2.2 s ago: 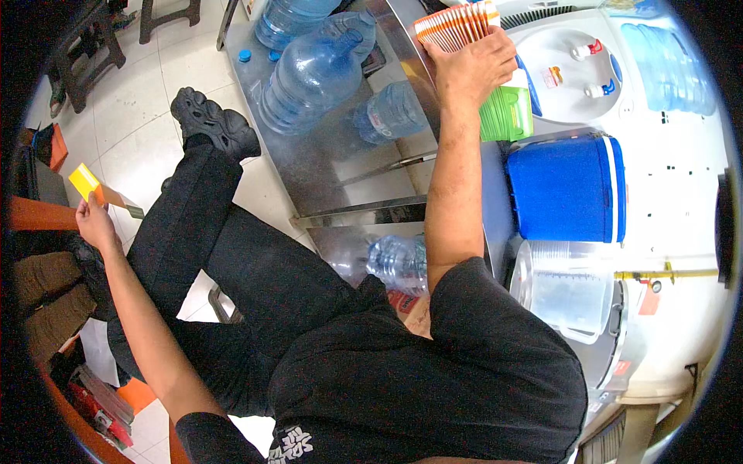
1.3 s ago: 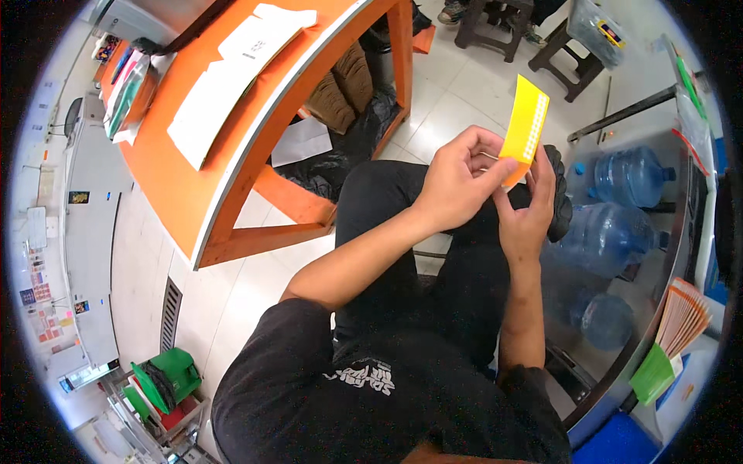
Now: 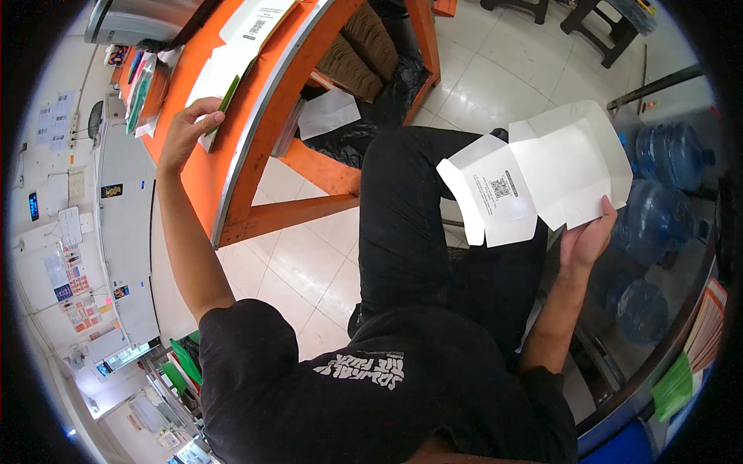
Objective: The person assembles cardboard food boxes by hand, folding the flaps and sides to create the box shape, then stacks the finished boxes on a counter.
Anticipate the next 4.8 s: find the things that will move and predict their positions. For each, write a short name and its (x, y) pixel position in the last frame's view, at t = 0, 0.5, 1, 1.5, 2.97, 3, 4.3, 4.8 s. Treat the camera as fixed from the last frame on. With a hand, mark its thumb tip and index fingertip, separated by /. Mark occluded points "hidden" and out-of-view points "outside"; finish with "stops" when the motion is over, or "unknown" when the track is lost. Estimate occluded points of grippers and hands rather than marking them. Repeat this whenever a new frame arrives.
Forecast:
yellow-edged cardboard box blank: (536, 174) (536, 175) (533, 176) (530, 176) (503, 228) (502, 228) (518, 178) (531, 187)
left hand: (219, 112)/(223, 103) (219, 111)/(223, 103) (218, 111)/(222, 105) (212, 103)/(222, 99) (543, 177)/(542, 163) (540, 178)/(539, 164) (552, 215)/(557, 197) (564, 228)/(573, 203)

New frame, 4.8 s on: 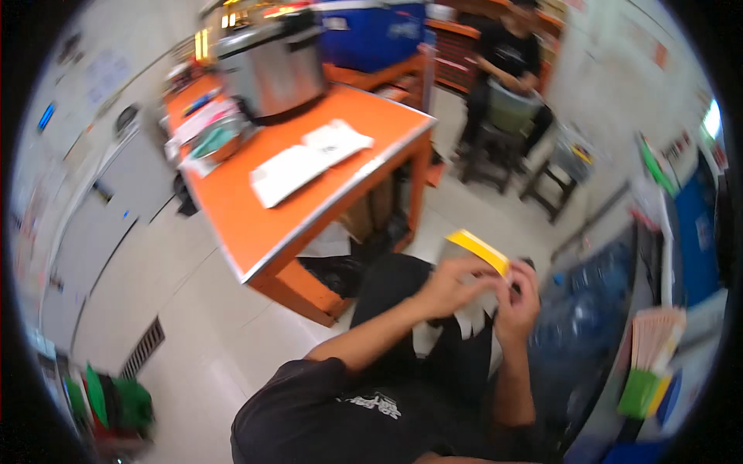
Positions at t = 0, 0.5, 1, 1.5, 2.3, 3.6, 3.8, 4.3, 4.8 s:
yellow-edged cardboard box blank: (474, 264) (478, 224) (465, 244) (460, 241) (512, 306) hidden hidden hidden hidden
green, yellow and orange cardboard food box: (309, 160) (309, 160) (309, 160) (309, 160) hidden (502, 257) (464, 256) (439, 242) (463, 254)
left hand: (493, 283)/(497, 272) (484, 232)/(489, 225) (482, 268)/(480, 263) (481, 266)/(482, 259) (483, 349)/(486, 340) (496, 215)/(496, 221) (465, 228)/(462, 231) (421, 222)/(423, 222) (471, 308)/(477, 298)
right hand: (503, 277)/(504, 275) (506, 246)/(508, 244) (492, 268)/(497, 264) (487, 284)/(492, 270) (564, 287)/(568, 294) (569, 274)/(586, 250) (480, 264)/(491, 239) (488, 255)/(494, 245) (484, 290)/(495, 289)

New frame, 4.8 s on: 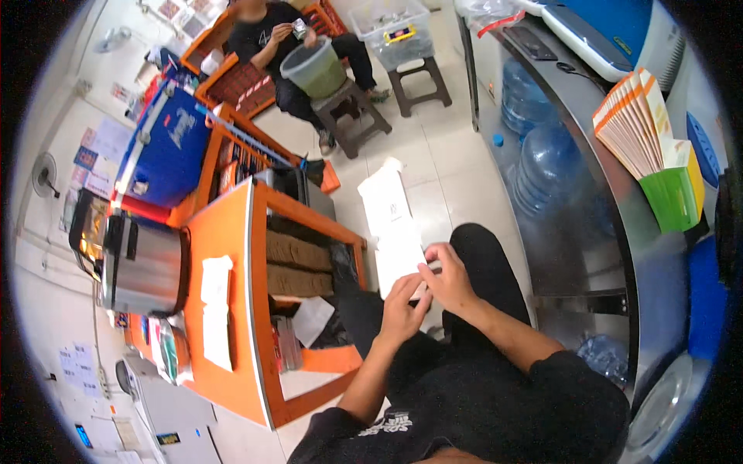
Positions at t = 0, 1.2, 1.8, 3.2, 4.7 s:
green, yellow and orange cardboard food box: (392, 230) (356, 232) (367, 285) (422, 264) (406, 284)
left hand: (427, 289)/(423, 274) (409, 236)/(409, 233) (400, 268)/(399, 256) (452, 313)/(453, 298) (409, 275)/(406, 266)
right hand: (421, 265)/(430, 253) (431, 246)/(435, 240) (413, 251)/(417, 245) (428, 285)/(438, 265) (426, 281)/(422, 269)

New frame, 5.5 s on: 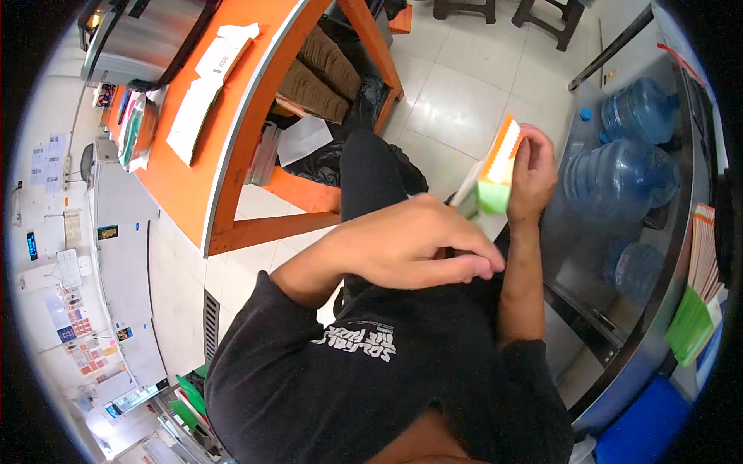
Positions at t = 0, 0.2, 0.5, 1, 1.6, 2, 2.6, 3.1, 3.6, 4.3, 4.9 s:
green, yellow and orange cardboard food box: (493, 174) (472, 228) (451, 239) (467, 232) (465, 145) (477, 135) (456, 159) (439, 165) (476, 144) (434, 200) (457, 106)
left hand: (469, 272)/(492, 259) (479, 213)/(499, 174) (451, 212)/(452, 170) (462, 230)/(455, 215) (418, 123)/(419, 119) (429, 147)/(436, 141) (436, 161)/(443, 151) (425, 144)/(422, 149) (431, 147)/(430, 144) (429, 172)/(428, 169) (419, 144)/(417, 143)
right hand: (525, 137)/(527, 127) (466, 157)/(465, 148) (448, 177)/(450, 173) (464, 161)/(463, 157) (450, 163)/(458, 152) (447, 168)/(457, 161) (443, 164)/(457, 150) (439, 163)/(446, 156) (444, 161)/(457, 155) (436, 173)/(436, 158) (472, 152)/(487, 152)

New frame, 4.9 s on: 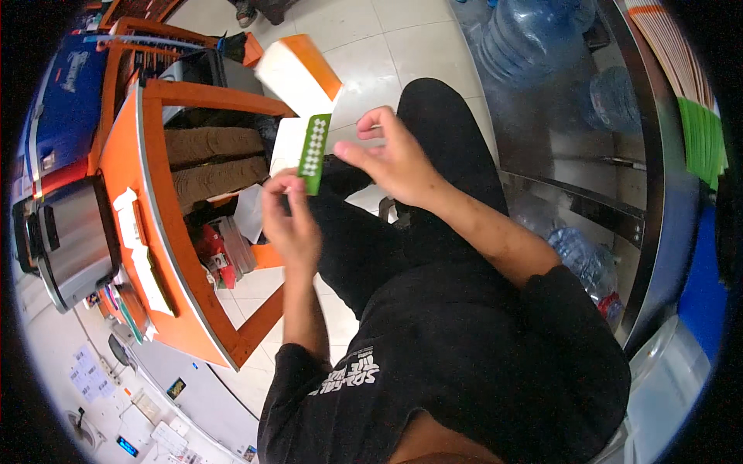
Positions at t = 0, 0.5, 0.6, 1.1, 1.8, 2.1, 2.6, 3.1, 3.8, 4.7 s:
green, yellow and orange cardboard food box: (302, 116) (319, 130) (319, 140) (311, 141) (288, 176) (279, 188) (303, 237) (297, 209) (336, 188) (436, 73)
left hand: (297, 179)/(296, 177) (367, 178)/(348, 151) (337, 171)/(327, 136) (355, 163)/(345, 145) (328, 190)/(321, 175) (310, 180)/(307, 163) (303, 201)/(282, 161) (318, 200)/(309, 169) (346, 162)/(351, 130) (417, 124)/(444, 115)
right hand: (340, 148)/(363, 129) (354, 158)/(369, 125) (356, 161)/(367, 129) (340, 172)/(346, 135) (337, 143)/(341, 137) (312, 159)/(315, 146) (287, 180)/(289, 172) (301, 201)/(309, 181) (350, 164)/(352, 152) (498, 108)/(499, 53)

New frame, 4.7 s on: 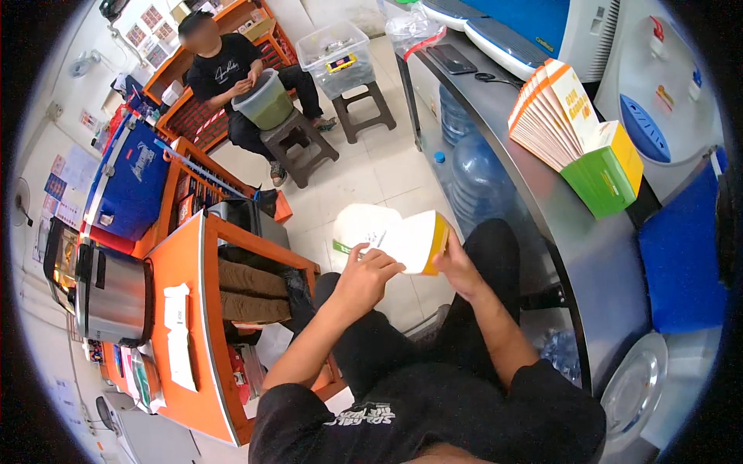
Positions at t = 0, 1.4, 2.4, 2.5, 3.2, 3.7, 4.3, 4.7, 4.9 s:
green, yellow and orange cardboard food box: (392, 238) (381, 297) (370, 265) (376, 237) (613, 108) (609, 119) (594, 131) (583, 141) (582, 144)
left hand: (385, 272)/(401, 264) (347, 236)/(364, 240) (303, 213)/(333, 202) (291, 195)/(319, 173) (589, 34)/(589, 26) (584, 66)/(561, 42) (558, 72)/(545, 60) (573, 119)/(568, 112) (567, 122)/(566, 114)
right hand: (428, 252)/(437, 213) (399, 236)/(396, 244) (438, 232)/(395, 243) (442, 238)/(392, 241) (618, 162)/(648, 103) (616, 159)/(632, 105) (597, 126)/(612, 114) (586, 134)/(606, 115) (592, 132)/(601, 120)

